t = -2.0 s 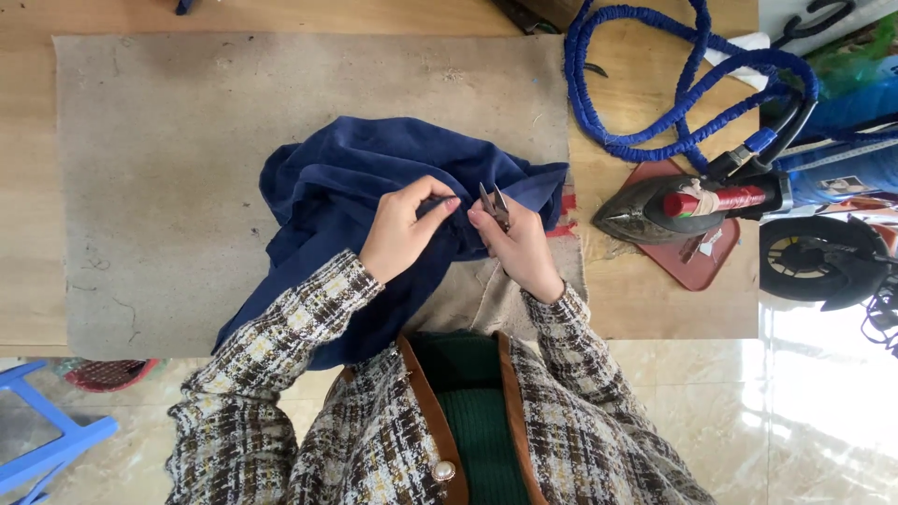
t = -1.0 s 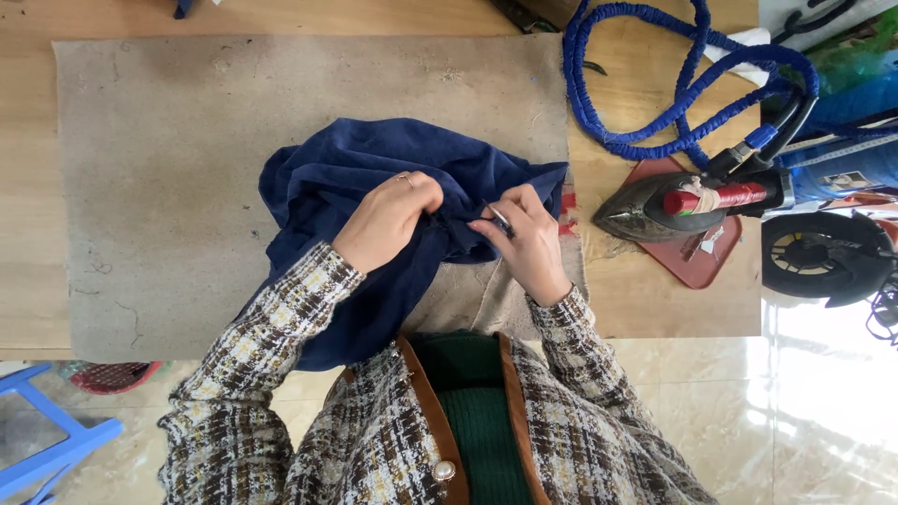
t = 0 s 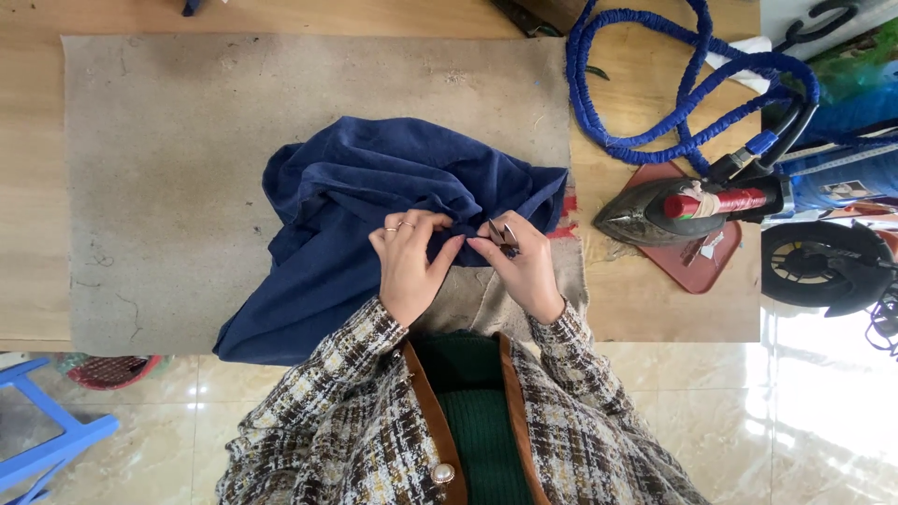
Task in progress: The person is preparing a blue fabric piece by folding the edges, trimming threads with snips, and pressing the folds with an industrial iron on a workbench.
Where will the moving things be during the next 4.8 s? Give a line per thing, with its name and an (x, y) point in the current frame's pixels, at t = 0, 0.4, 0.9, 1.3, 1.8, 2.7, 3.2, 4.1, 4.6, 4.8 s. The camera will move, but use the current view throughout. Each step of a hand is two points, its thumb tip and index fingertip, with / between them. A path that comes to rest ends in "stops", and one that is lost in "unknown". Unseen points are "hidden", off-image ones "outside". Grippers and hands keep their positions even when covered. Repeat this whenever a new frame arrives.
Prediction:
metal thread snips: (505, 241) (504, 243) (499, 247) (498, 261) (473, 250) (466, 233) stops
left hand: (463, 238)/(449, 230) (463, 242)/(448, 243) (454, 242)/(456, 230) (444, 236)/(454, 237) (431, 218)/(434, 221) (441, 228)/(443, 235) stops
right hand: (470, 238)/(480, 237) (469, 239)/(481, 240) (462, 247)/(474, 245) (459, 262)/(474, 260) (458, 245)/(441, 224) (458, 237)/(440, 213) (458, 238)/(440, 214) (461, 239)/(444, 218) (460, 239)/(445, 223) (461, 238)/(449, 226)

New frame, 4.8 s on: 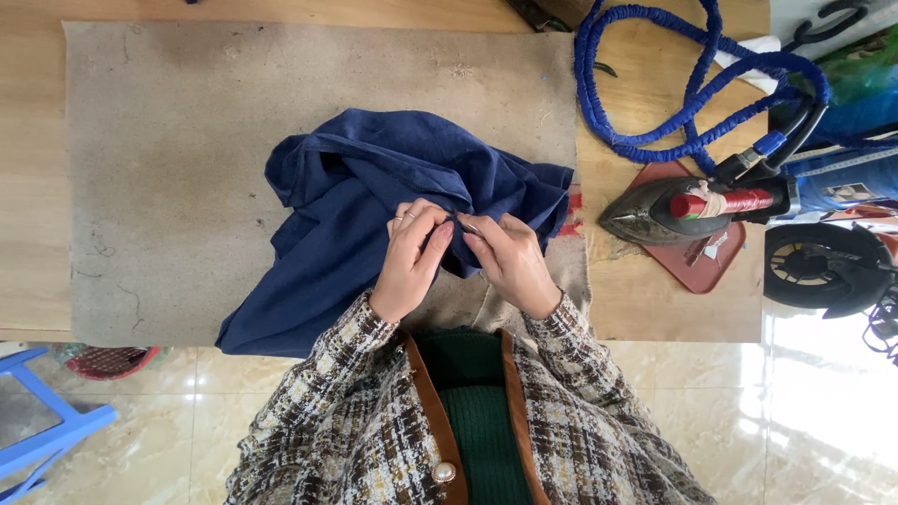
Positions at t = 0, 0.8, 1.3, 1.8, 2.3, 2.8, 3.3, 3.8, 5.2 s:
metal thread snips: (470, 230) (468, 229) (493, 216) (478, 230) (514, 223) (483, 241) stops
right hand: (468, 233)/(456, 220) (464, 233)/(454, 219) (474, 216)/(466, 207) (464, 223)/(459, 220) (518, 225)/(501, 200) (474, 229)/(479, 257) stops

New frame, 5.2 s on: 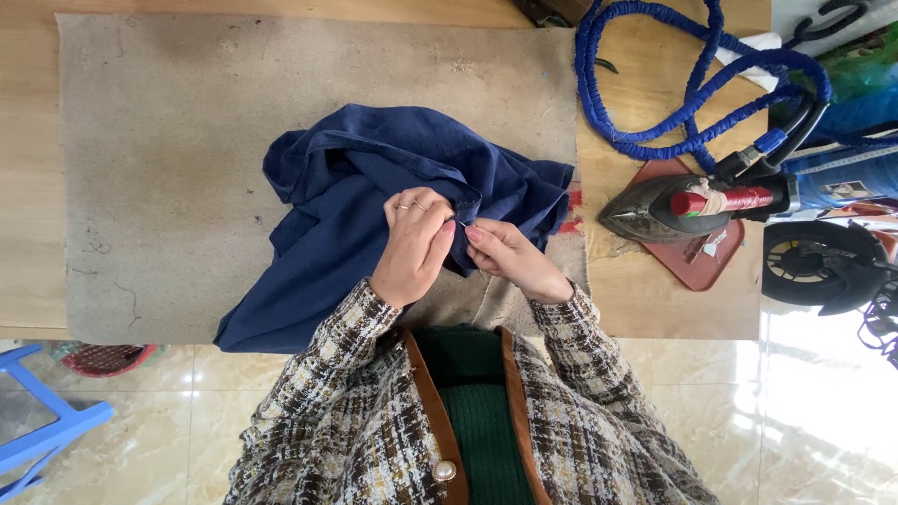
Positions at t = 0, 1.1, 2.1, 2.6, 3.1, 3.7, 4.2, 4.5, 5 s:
metal thread snips: (481, 237) (501, 221) (489, 243) (484, 241) (482, 240) (485, 252) (482, 243) (482, 243) (502, 219)
right hand: (468, 227)/(477, 253) (468, 219)/(471, 183) (492, 230)/(474, 257) (477, 228)/(477, 255) (473, 229)/(474, 254) (475, 227)/(476, 256) (471, 227)/(478, 254) (469, 226)/(477, 255) (467, 211)/(464, 201)

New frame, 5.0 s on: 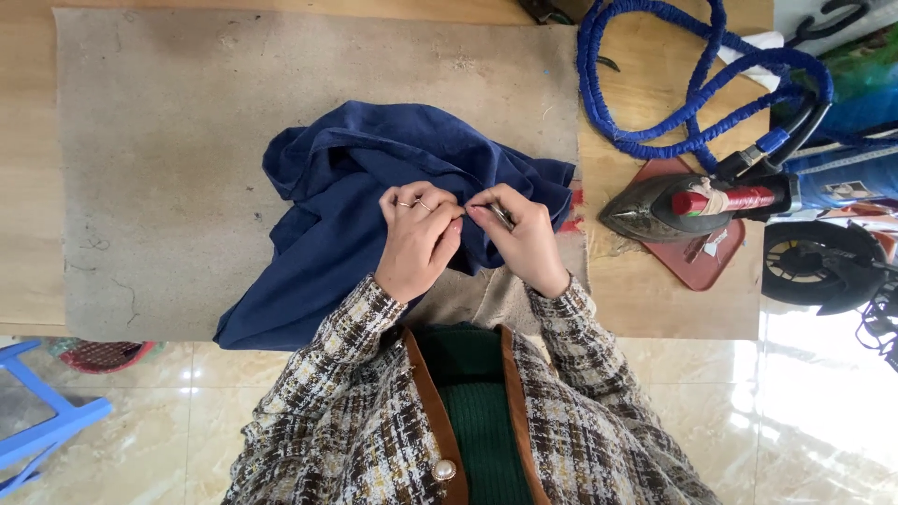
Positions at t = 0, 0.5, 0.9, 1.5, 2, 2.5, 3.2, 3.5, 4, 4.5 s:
metal thread snips: (502, 216) (501, 202) (505, 233) (484, 243) (482, 240) (487, 244) (489, 222) (510, 232) (484, 238) (484, 238)
right hand: (468, 208)/(465, 198) (471, 199)/(470, 204) (510, 214)/(480, 231) (477, 227)/(472, 256) (473, 226)/(475, 253) (488, 225)/(474, 250) (473, 206)/(471, 203) (512, 216)/(484, 223) (485, 226)/(478, 257) (479, 227)/(476, 255)

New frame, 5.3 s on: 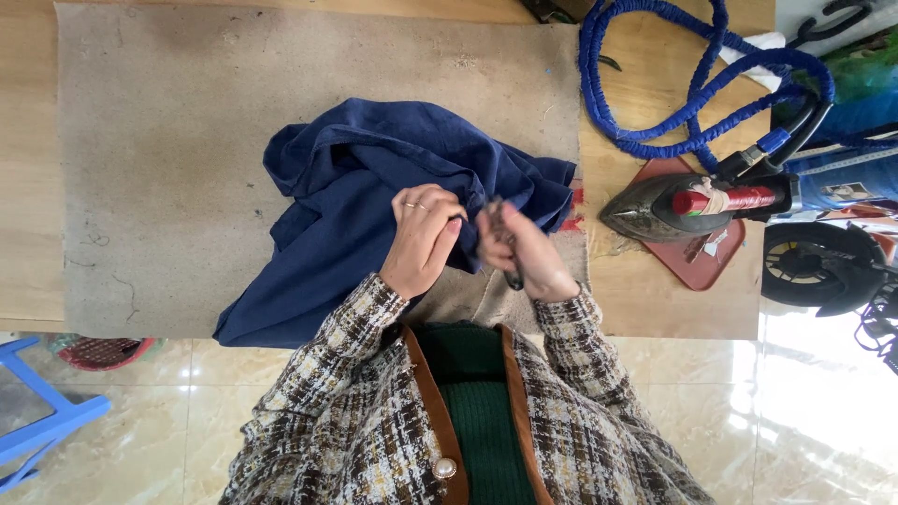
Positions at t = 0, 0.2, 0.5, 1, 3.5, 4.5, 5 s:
navy blue fabric trousers: (386, 198) (386, 199) (381, 211) (385, 220) (184, 125) (139, 151) (135, 141)
metal thread snips: (502, 238) (554, 175) (551, 111) (560, 134) stops
left hand: (463, 224)/(464, 211) (470, 268)/(435, 197) (403, 287)/(377, 240) (395, 297)/(366, 253) outside (71, 33)/(31, 6) (28, 13)/outside
right hand: (504, 203)/(484, 230) (555, 162)/(539, 154) (548, 125)/(556, 98) (467, 288)/(440, 236) (533, 247)/(551, 249) (661, 217)/(646, 207) (619, 236)/(622, 225)

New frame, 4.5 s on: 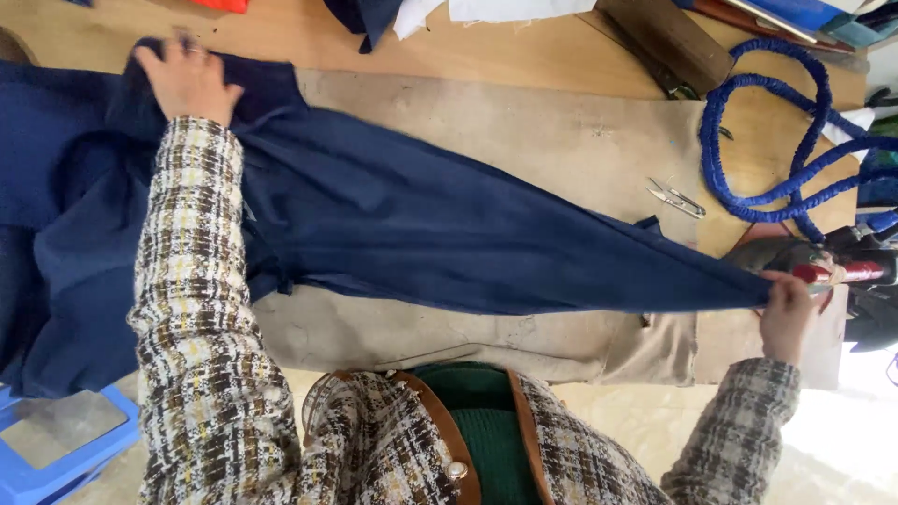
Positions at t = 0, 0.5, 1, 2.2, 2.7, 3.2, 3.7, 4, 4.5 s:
navy blue fabric trousers: (316, 203) (315, 195) (306, 202) (344, 207) (353, 200) (374, 195) (342, 222) (328, 227) (320, 246)
beige ironing cloth: (470, 224) (470, 224) (470, 224) (470, 224) (470, 224) (449, 219) (464, 224) (473, 225) (478, 216)
left hand: (247, 87)/(213, 62) (214, 70)/(169, 43) (294, 186)/(294, 185) (117, 51)/(106, 50) (210, 89)/(195, 65) (264, 327)/(195, 311) (94, 314)/(87, 287) (161, 360)/(96, 375) (178, 344)/(191, 346)
right hand: (783, 282)/(767, 271) (741, 296)/(742, 286) (733, 287)/(742, 279) (724, 222)/(740, 215) (676, 189)/(691, 175) (670, 356)/(688, 367) (722, 365)/(725, 377) (694, 341)/(698, 341) (685, 308)/(688, 308)

